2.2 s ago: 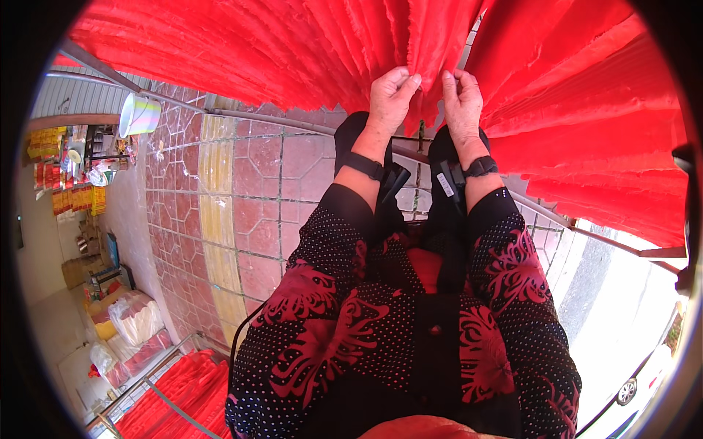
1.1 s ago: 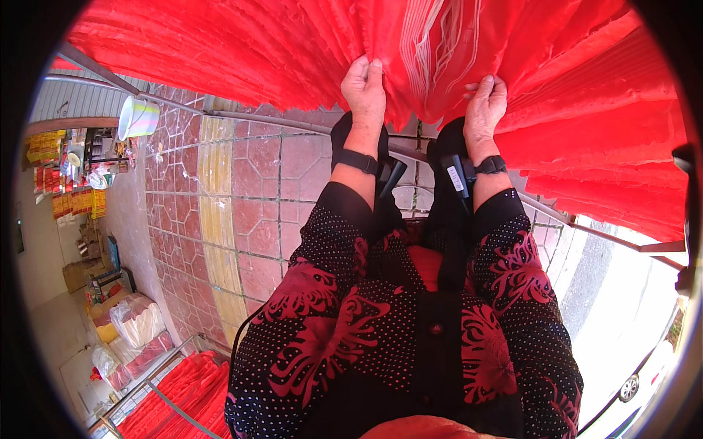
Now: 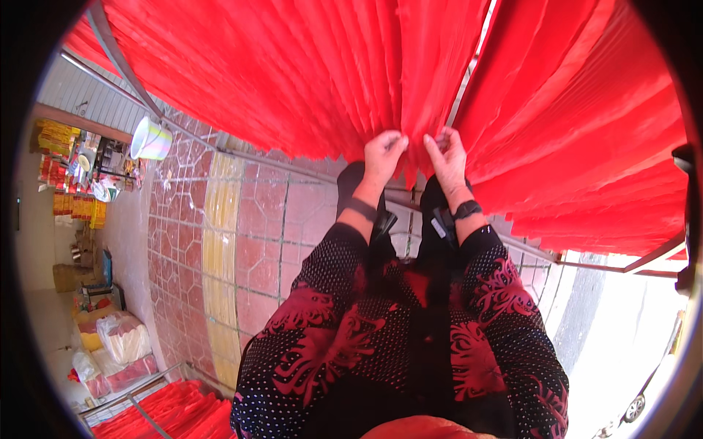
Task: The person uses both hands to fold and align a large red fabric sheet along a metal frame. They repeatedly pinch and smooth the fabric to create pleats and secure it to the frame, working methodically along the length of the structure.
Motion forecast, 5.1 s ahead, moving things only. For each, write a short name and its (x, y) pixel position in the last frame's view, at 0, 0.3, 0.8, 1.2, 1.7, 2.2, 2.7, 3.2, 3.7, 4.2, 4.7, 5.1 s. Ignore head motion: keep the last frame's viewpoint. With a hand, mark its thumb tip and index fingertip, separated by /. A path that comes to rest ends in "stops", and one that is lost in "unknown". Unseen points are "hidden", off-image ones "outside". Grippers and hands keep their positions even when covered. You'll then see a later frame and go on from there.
red pleated fabric sheet: (426, 71) (434, 30) outside outside outside outside outside outside outside outside outside outside
left hand: (407, 138)/(406, 135) (416, 110)/(413, 107) (410, 87)/(401, 77) (422, 17)/(413, 7) outside unknown
right hand: (425, 136)/(438, 127) (424, 107)/(434, 98) (443, 115)/(445, 112) (480, 89)/(482, 83) unknown

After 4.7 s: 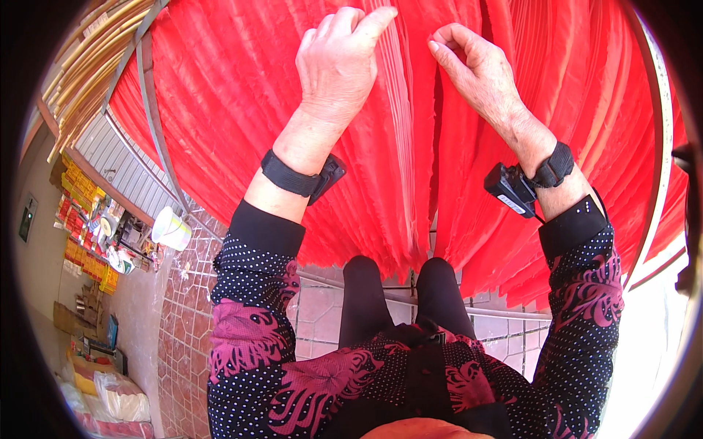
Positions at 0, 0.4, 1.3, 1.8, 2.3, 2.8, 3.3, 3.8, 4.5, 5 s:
red pleated fabric sheet: (404, 126) (410, 126) (414, 134) (423, 137) (419, 134) (417, 132) (424, 135) (430, 138) (432, 136) (440, 138)
left hand: (365, 29)/(388, 10) (347, 34)/(358, 19) (358, 76)/(374, 58) (413, 70)/(405, 57) (411, 48)/(380, 35) (366, 48)/(356, 29) (409, 41)/(395, 33) (396, 42)/(376, 36) (378, 47)/(370, 34) (407, 57)/(416, 25)
right hand: (433, 45)/(437, 41) (443, 44)/(447, 41) (467, 40)/(470, 43) (460, 50)/(457, 45) (453, 58)/(452, 46) (465, 69)/(470, 34) (437, 86)/(426, 61) (454, 73)/(444, 52) (486, 86)/(459, 61) (484, 90)/(465, 69)

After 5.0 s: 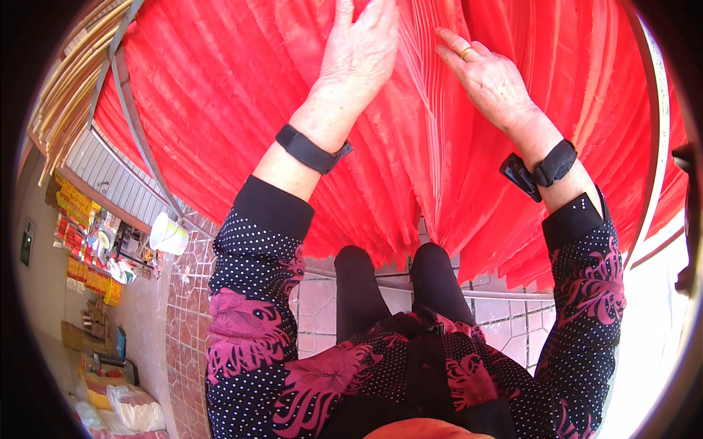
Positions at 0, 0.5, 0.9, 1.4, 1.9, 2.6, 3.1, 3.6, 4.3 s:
red pleated fabric sheet: (423, 121) (415, 113) (411, 118) (412, 103) (419, 112) (426, 132) (423, 125) (431, 141) (425, 145)
left hand: (383, 40)/(390, 6) (401, 34)/(395, 12) (410, 23)/outside (386, 33)/outside (400, 34)/(398, 6) (407, 54)/(402, 23) (395, 57)/(394, 31) (410, 26)/(438, 9) (403, 58)/(412, 28)
right hand: (467, 69)/(446, 48) (452, 71)/(432, 53) (380, 23)/(358, 3) (436, 19)/outside (453, 33)/(434, 7) (445, 59)/(436, 33) unknown

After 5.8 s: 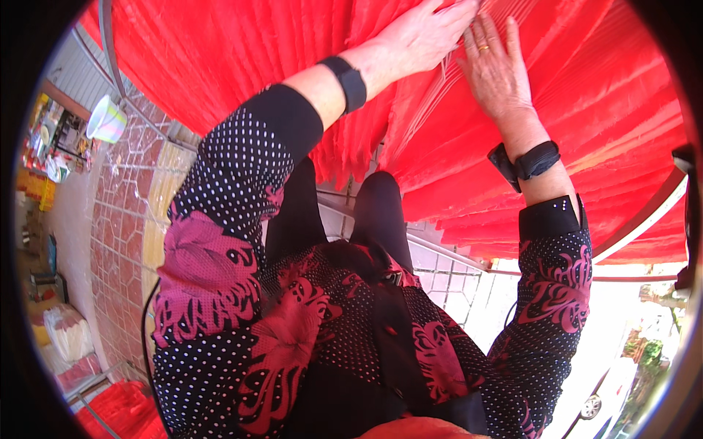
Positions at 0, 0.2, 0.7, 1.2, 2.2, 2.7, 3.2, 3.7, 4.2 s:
red pleated fabric sheet: (428, 99) (431, 89) (440, 90) (437, 105) (430, 116) (431, 110) (432, 112) (440, 116) (416, 79)
left hand: (443, 36)/(465, 14) (431, 44)/(456, 23) (436, 47)/(458, 21) (425, 58)/(443, 32) (450, 67)/(467, 36) (426, 35)/(450, 19) (419, 74)/(455, 60) (419, 86)/(446, 73) (342, 130)/(360, 114)
right hand: (464, 58)/(466, 26) (463, 66)/(467, 32) (465, 71)/(459, 32) (465, 90)/(463, 55) (471, 86)/(470, 51) (477, 84)/(478, 51) (472, 98)/(469, 65) (469, 106)/(460, 75) (451, 130)/(440, 99)

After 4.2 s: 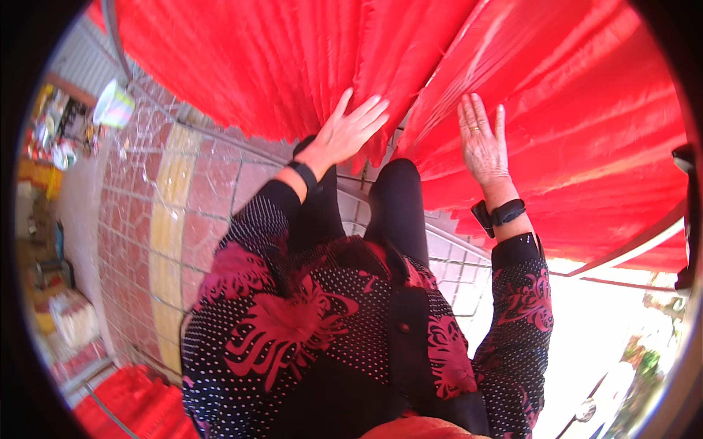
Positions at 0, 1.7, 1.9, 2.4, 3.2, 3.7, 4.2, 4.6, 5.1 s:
red pleated fabric sheet: (439, 82) (391, 87) (391, 88) (384, 88) (386, 94) (385, 96) (386, 94) (383, 95) (371, 99)
left hand: (365, 128)/(384, 114) (353, 120)/(353, 123) (350, 118)/(350, 122) (359, 132)/(356, 132) (354, 123)/(348, 121) (353, 123)/(352, 124) (365, 120)/(360, 104) (365, 117)/(367, 114) (350, 112)/(353, 109)
right hand: (470, 135)/(462, 104) (390, 130)/(388, 132) (407, 127)/(402, 132) (376, 131)/(387, 126) (396, 129)/(398, 133) (393, 130)/(396, 138) (387, 134)/(391, 142) (385, 138)/(391, 145) (384, 141)/(393, 150)

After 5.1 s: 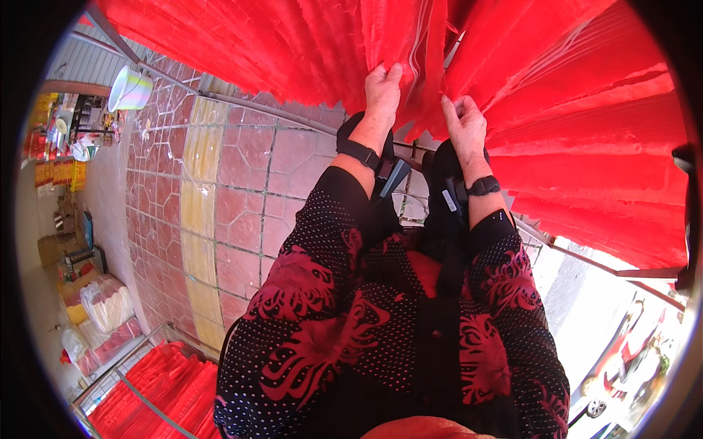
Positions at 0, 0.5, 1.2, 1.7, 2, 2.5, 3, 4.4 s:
red pleated fabric sheet: (423, 49) (427, 42) (437, 40) (436, 46) (437, 47) (437, 54) (437, 49) outside
left hand: (398, 64)/(401, 60) (421, 84)/(425, 83) (422, 85)/(426, 82) (422, 88)/(428, 84) (424, 89)/(430, 85) (422, 87)/(427, 84) (430, 97)/(431, 96) (426, 95)/(416, 99)
right hand: (442, 99)/(452, 111) (420, 114)/(426, 102) (439, 89)/(442, 78) (431, 94)/(431, 87) (434, 93)/(436, 87) (435, 92)/(436, 90) (431, 90)/(439, 81) (425, 45)/(441, 15)

